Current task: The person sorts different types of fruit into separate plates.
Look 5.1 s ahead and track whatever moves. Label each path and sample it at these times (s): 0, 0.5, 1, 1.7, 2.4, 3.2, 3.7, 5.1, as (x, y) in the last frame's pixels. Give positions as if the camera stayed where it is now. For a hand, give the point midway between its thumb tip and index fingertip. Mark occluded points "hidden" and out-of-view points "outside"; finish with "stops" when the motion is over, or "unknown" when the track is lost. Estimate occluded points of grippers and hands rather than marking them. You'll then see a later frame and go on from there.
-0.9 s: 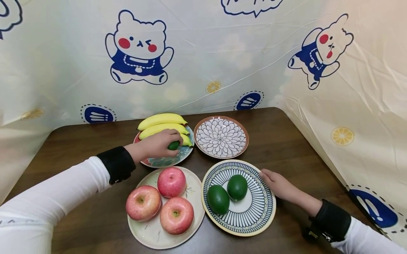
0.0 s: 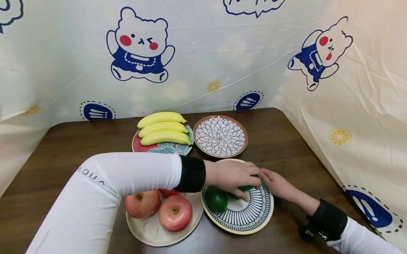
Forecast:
green avocado: (246, 186) (257, 203) (252, 206) stops
yellow banana: (165, 137) (165, 137) (165, 137) (165, 137) (165, 137) (168, 137) (169, 138) (217, 136)
left hand: (254, 196) (262, 216) (256, 213) (220, 152) (159, 138) (166, 142) (164, 142) (211, 136)
right hand: (256, 176) (255, 177) (255, 176) (257, 168) (243, 133) (239, 133) stops

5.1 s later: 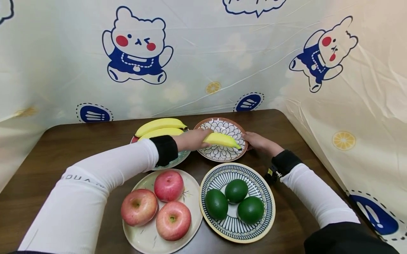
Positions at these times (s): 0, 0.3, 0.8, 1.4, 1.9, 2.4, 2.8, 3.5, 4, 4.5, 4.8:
yellow banana: (162, 132) (162, 132) (162, 132) (162, 132) (162, 132) (162, 132) (163, 138) (164, 137) (168, 125) (203, 126) (217, 129)
left hand: (210, 139) (212, 138) (209, 141) (206, 142) (157, 106) (153, 134) (161, 141) (158, 139) (163, 127) (199, 125) (213, 128)

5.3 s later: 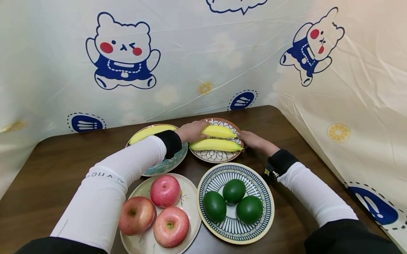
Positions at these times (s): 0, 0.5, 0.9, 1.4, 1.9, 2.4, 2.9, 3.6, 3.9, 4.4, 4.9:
yellow banana: (153, 131) (153, 131) (153, 131) (153, 131) (158, 133) (160, 135) (157, 131) (185, 111) (207, 115) (214, 123) hidden
left hand: (209, 130) (210, 131) (201, 110) (148, 117) (152, 137) (159, 137) (154, 134) (185, 112) (204, 115) (210, 121) unknown

